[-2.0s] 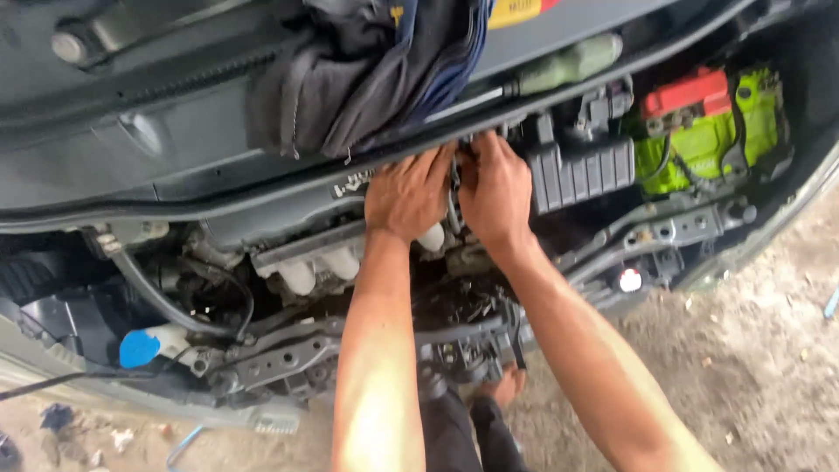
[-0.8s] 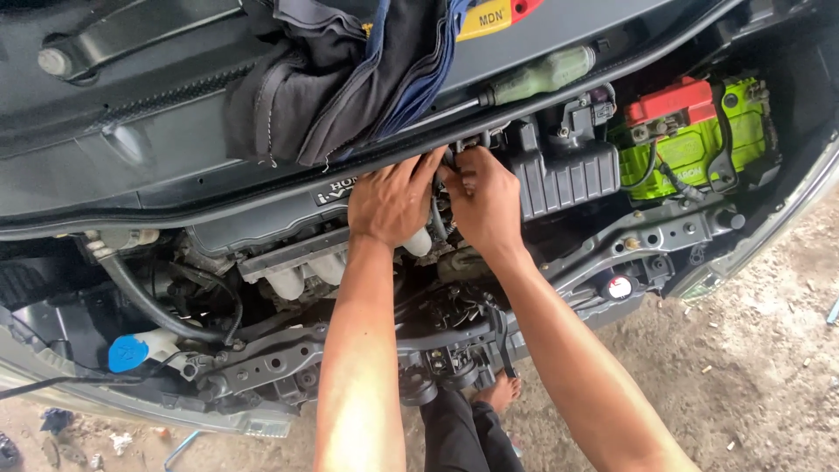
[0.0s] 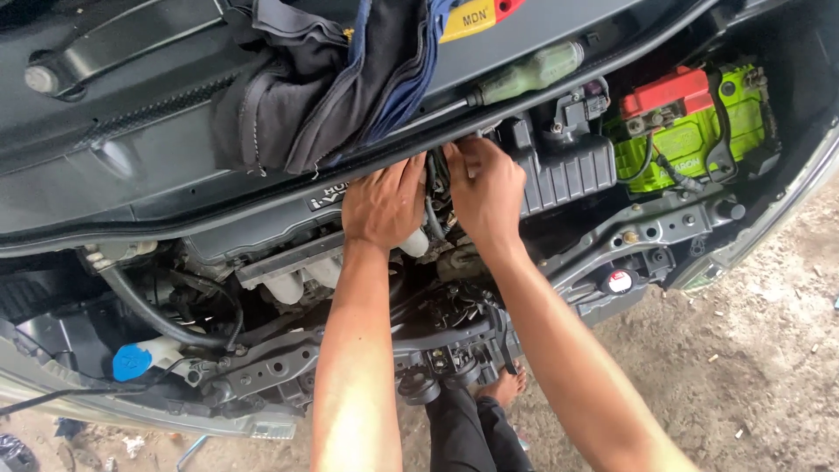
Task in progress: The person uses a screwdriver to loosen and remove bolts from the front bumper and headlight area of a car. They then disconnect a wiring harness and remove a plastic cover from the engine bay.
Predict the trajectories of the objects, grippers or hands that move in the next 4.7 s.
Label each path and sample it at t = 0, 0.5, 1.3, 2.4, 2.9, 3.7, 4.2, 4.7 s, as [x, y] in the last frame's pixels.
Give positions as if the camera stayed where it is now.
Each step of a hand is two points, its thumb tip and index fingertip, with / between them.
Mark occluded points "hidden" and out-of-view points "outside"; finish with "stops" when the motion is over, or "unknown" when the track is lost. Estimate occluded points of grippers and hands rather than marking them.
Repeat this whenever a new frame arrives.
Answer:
left hand: [423, 179]/[430, 139] [430, 170]/[428, 137] [425, 174]/[431, 138] [427, 176]/[427, 143] [426, 176]/[425, 147] [416, 180]/[440, 152] [415, 181]/[438, 149] [422, 172]/[443, 141]
right hand: [451, 143]/[454, 146] [440, 148]/[437, 145] [450, 201]/[451, 202] [445, 198]/[458, 215] [449, 201]/[461, 211] [447, 197]/[450, 205] [443, 195]/[453, 204] [444, 202]/[466, 210]

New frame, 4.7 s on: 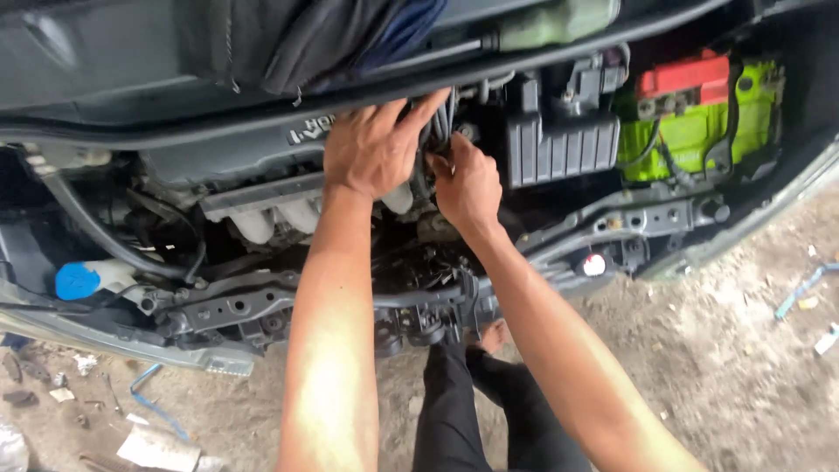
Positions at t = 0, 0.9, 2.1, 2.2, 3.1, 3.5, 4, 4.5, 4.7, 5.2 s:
left hand: [417, 119]/[445, 86] [443, 135]/[468, 83] [462, 98]/[468, 77] [461, 97]/[468, 79] [459, 96]/[463, 107] [455, 99]/[455, 109] [459, 96]/[458, 109] [451, 99]/[457, 112] [454, 97]/[454, 112] [463, 93]/[459, 99]
right hand: [435, 156]/[456, 168] [490, 88]/[493, 71] [486, 95]/[501, 87] [483, 105]/[498, 93] [554, 70]/[566, 98] [577, 57]/[579, 50] [598, 54]/[618, 26] [632, 52]/[624, 59] [637, 65]/[628, 72] [639, 64]/[618, 85]

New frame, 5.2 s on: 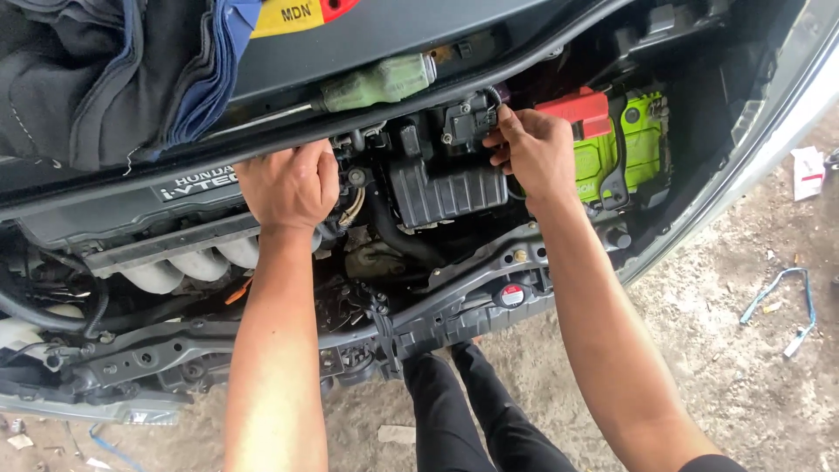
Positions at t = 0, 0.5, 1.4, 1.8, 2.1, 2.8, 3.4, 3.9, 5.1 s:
left hand: [320, 146]/[322, 151] [319, 147]/[323, 149] [322, 142]/[339, 125] [406, 166]/[368, 134] [497, 146]/[473, 111] [514, 148]/[483, 110] [507, 154]/[480, 116] [505, 151]/[476, 114] [505, 158]/[475, 121]
right hand: [505, 108]/[493, 125] [507, 110]/[495, 129] [503, 129]/[492, 141] [482, 174]/[482, 163] [586, 173]/[595, 167] [548, 188]/[561, 173] [552, 181]/[567, 172] [556, 168]/[566, 169] [550, 177]/[568, 168]

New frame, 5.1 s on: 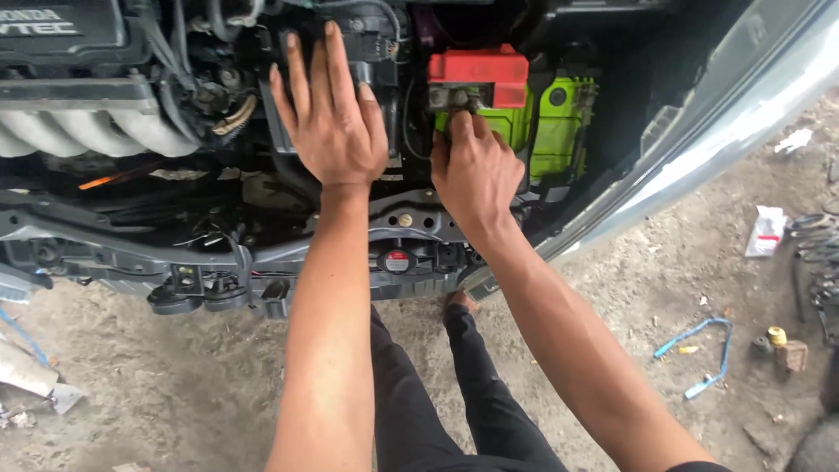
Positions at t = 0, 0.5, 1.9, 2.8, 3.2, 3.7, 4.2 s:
right hand: [440, 136]/[460, 131] [428, 132]/[468, 141] [436, 150]/[427, 139] [437, 81]/[427, 82] [418, 76]/[425, 43] [426, 52]/[417, 68] [429, 35]/[425, 36]

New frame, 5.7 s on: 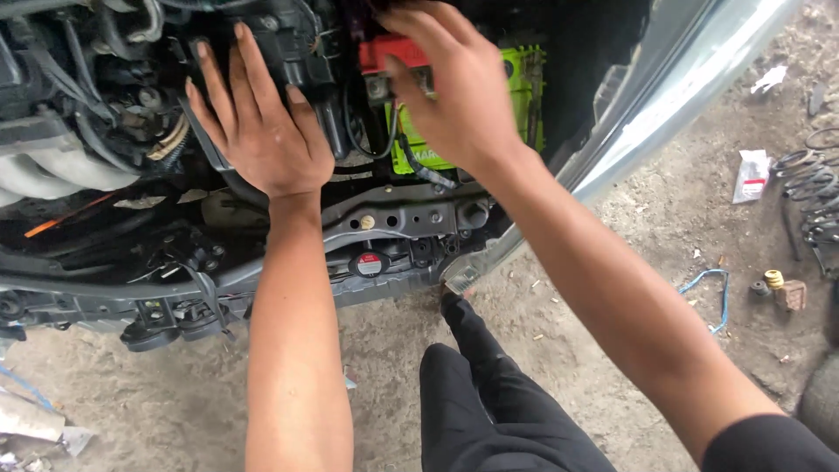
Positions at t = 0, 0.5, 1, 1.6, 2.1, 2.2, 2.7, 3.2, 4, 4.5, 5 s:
left hand: [283, 90]/[241, 32] [305, 120]/[252, 87] [379, 171]/[378, 180] [378, 168]/[378, 180] [388, 166]/[384, 181] [389, 166]/[386, 184] [388, 167]/[383, 178] [388, 168]/[383, 181] [384, 170]/[381, 183] [384, 174]/[385, 187] [378, 183]/[379, 196]
right hand: [389, 56]/[387, 14] [425, 197]/[452, 170] [412, 178]/[426, 165] [396, 174]/[420, 148] [533, 116]/[536, 119] [545, 128]/[541, 143] [550, 149]/[535, 145] [553, 141]/[538, 144] [502, 184]/[541, 134] [510, 185]/[549, 149] [512, 187]/[545, 141]

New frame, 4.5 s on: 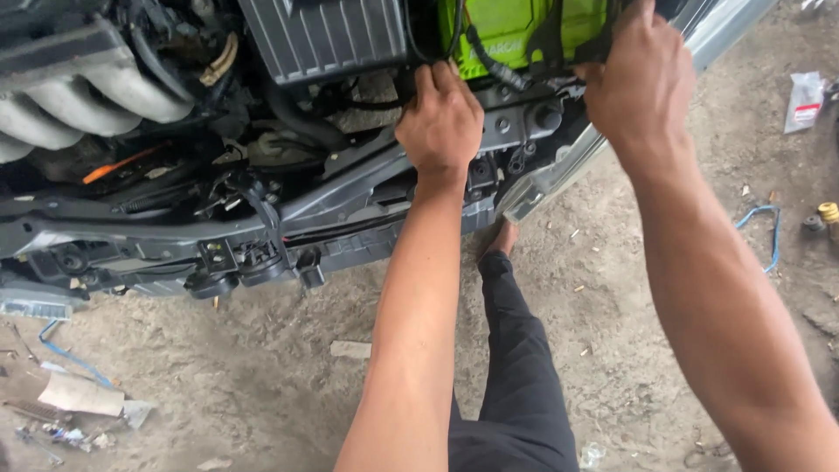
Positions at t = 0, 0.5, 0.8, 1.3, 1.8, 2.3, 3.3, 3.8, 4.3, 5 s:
thin black cable: [354, 228] [354, 228] [354, 228] [412, 217] [423, 194] [428, 197] [378, 225] [348, 236] [339, 234] [344, 239]
left hand: [451, 65]/[449, 86] [446, 75]/[444, 95] [448, 134]/[441, 102] [370, 235]/[376, 238] [399, 193]/[403, 200] [412, 197]/[417, 204] [291, 250]/[298, 243] [202, 284]/[193, 281] [194, 262]/[208, 254] [195, 257]/[206, 248]
right hand: [584, 72]/[635, 16] [583, 79]/[627, 12] [565, 85]/[591, 43] [448, 208]/[445, 212] [443, 192]/[443, 200] [443, 192]/[438, 203] [336, 259]/[325, 242] [276, 248]/[271, 239] [257, 247]/[267, 239] [273, 229]/[280, 241]

